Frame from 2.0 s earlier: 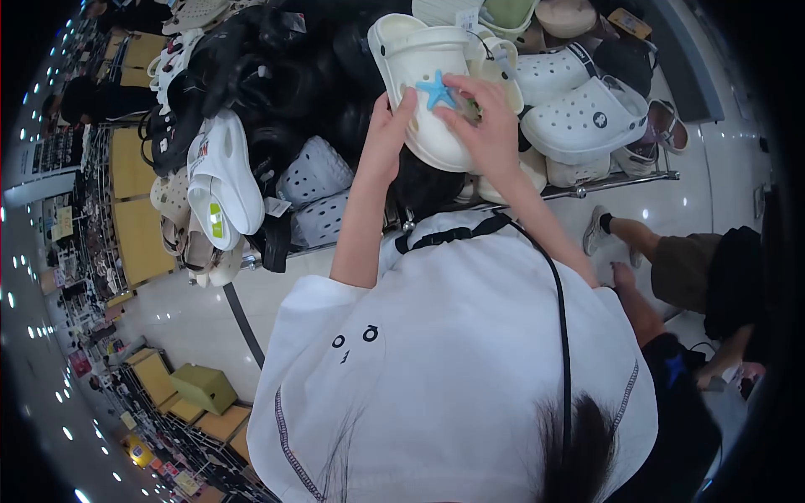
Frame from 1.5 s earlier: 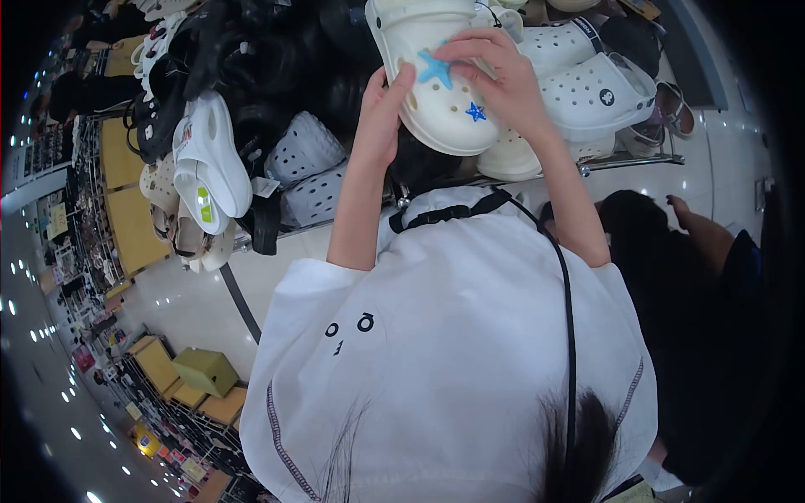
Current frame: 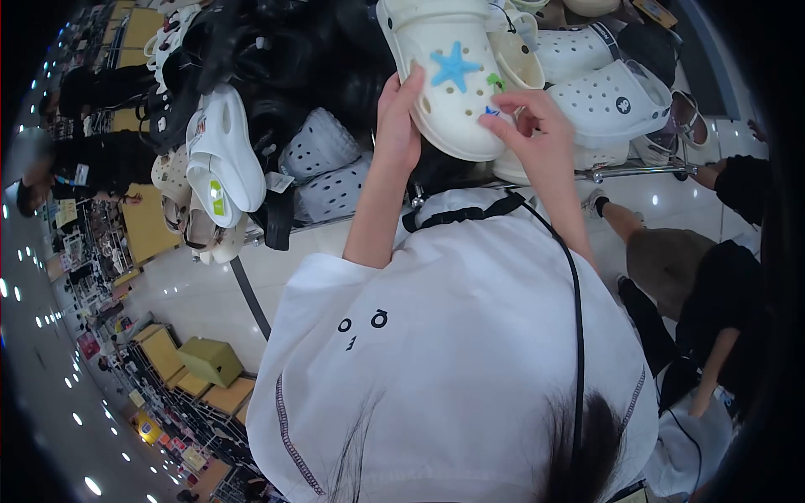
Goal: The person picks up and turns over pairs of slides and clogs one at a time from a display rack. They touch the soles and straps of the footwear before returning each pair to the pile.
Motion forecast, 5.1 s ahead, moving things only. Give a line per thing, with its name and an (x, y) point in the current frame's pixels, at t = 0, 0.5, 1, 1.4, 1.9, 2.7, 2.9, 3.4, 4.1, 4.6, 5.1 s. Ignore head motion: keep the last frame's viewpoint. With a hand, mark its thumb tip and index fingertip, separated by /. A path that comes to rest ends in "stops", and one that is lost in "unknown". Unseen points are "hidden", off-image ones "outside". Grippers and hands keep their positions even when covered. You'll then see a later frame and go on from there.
cream clog with blue starfish charm: (447, 73) (448, 69) (438, 67) (436, 50) (464, 43) (494, 55) (539, 79) stops
pair of white clogs with black FASHION straps: (599, 86) (599, 86) (599, 86) (599, 86) (599, 86) (599, 86) (599, 86) (592, 88) (638, 78) (568, 24) (610, 50)
black perforated clog: (648, 53) (648, 53) (648, 53) (648, 53) (648, 53) (648, 53) (648, 53) (652, 47) (666, 29) (656, 48) (615, 66)
left hand: (414, 69)/(425, 65) (406, 69)/(422, 64) (397, 66)/(410, 62) (425, 88)/(393, 71) (487, 125)/(419, 71) (512, 117)/(469, 115) (616, 98)/(601, 68) (605, 67)/(601, 60) (619, 68)/(616, 47) (596, 42)/(577, 17) (623, 44)/(621, 17)
right hand: (483, 131)/(493, 110) (488, 119)/(495, 104) (484, 125)/(483, 109) (489, 136)/(487, 127) (528, 134)/(528, 125) (678, 106)/(678, 93) (674, 92)/(680, 74) (655, 73)/(664, 41) (693, 53)/(688, 30) (676, 78)/(685, 48) (624, 110)/(622, 63)

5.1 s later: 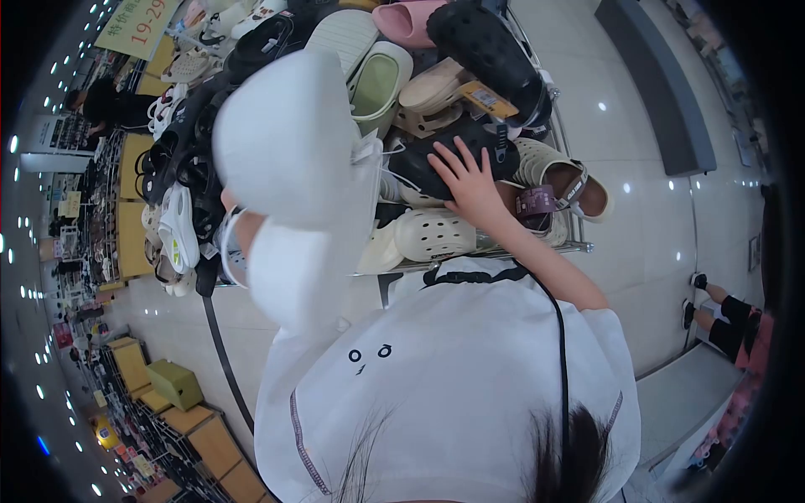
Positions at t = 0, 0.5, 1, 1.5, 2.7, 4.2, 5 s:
pair of white clogs with black FASHION straps: (299, 189) (426, 158) (443, 159) (445, 160) (460, 139) (502, 142) (455, 153)
black perforated clog: (450, 158) hidden hidden hidden hidden (391, 144) hidden
left hand: (296, 184)/(284, 165) (417, 193)/(429, 186) (437, 195)/(451, 184) (436, 224)/(425, 214) (412, 211)/(385, 158) (471, 232)/(416, 161) (434, 187)/(381, 116)
right hand: (451, 203)/(435, 158) (514, 152)/(490, 148) (482, 204)/(514, 146) (497, 202)/(531, 156) (531, 203)/(566, 152) (500, 192)/(508, 172) (489, 175)/(480, 168)

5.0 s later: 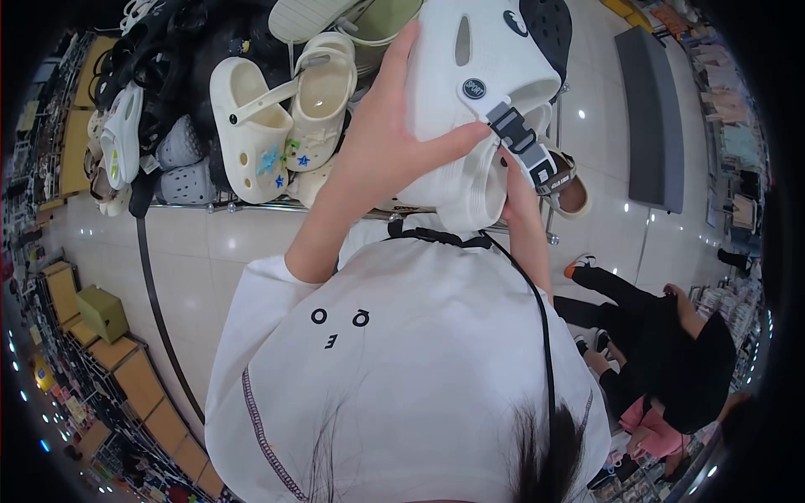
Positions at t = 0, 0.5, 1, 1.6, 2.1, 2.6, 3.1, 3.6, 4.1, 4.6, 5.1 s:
pair of white clogs with black FASHION straps: (484, 107) (499, 106) (499, 108) (476, 100) (461, 88) (421, 50) (414, 99) (418, 91) (416, 94) (404, 104) (404, 104)
left hand: (474, 133)/(434, 38) (493, 150)/(490, 107) (493, 157)/(484, 91) (416, 118)/(386, 91) (397, 135)/(359, 92) (379, 107)/(330, 63) (385, 164)/(351, 124) (391, 159)/(348, 112) (361, 171)/(346, 135) (405, 208)/(383, 206) (558, 194)/(555, 170)
right hand: (497, 140)/(487, 130) (507, 149)/(498, 137) (515, 147)/(504, 136) (529, 137)/(556, 123) (514, 139)/(548, 112) (475, 96)/(508, 76) (462, 139)/(490, 117) (463, 135)/(495, 115) (468, 157)/(494, 134) (577, 183)/(586, 163) (589, 189)/(587, 164)

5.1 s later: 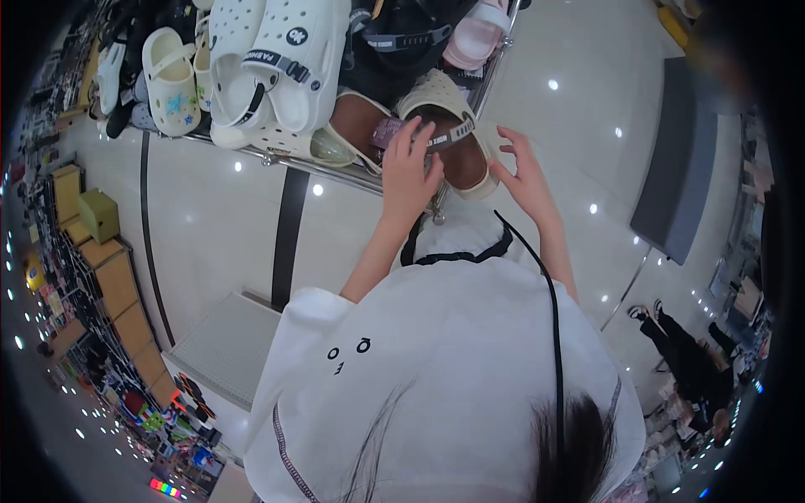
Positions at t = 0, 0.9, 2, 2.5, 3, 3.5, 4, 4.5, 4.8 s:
left hand: (436, 159)/(430, 126) (484, 97)/(464, 69) (494, 20)/(473, 28) outside outside outside unknown
right hand: (492, 164)/(502, 132) (621, 81)/(615, 66) outside unknown

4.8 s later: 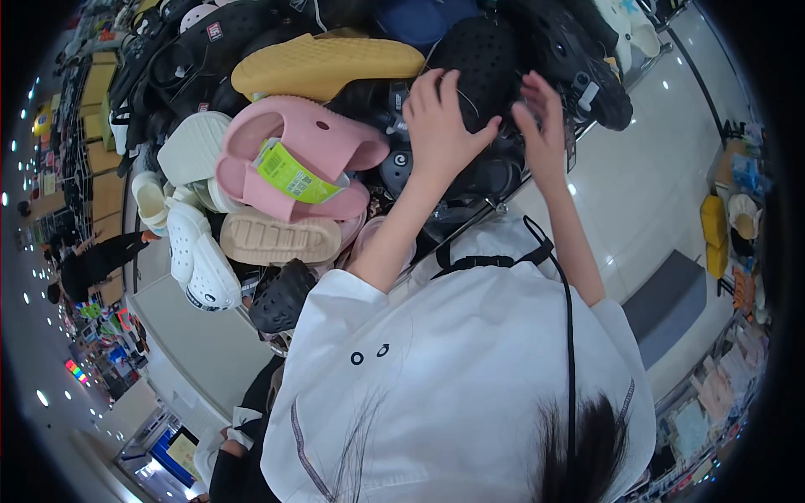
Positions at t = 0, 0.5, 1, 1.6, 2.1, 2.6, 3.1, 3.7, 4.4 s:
black clog with WORK STEP strap: (470, 94) (460, 100) (448, 91) (440, 84) (425, 81) (440, 94) (450, 109) (430, 105) (430, 97)
left hand: (488, 118)/(455, 76) (452, 104)/(424, 73) (396, 81)/(412, 72) (444, 139)/(400, 77) (427, 130)/(395, 80) (444, 119)/(395, 73) (446, 111)/(413, 69) (410, 116)/(385, 81) (408, 109)/(381, 79)
right hand: (510, 109)/(531, 77) (493, 70)/(507, 31) (459, 65)/(496, 35) (460, 32)/(471, 4) (447, 43)/(455, 3) (475, 87)/(488, 58) (457, 159)/(489, 108) (450, 144)/(450, 110) (453, 165)/(466, 118)

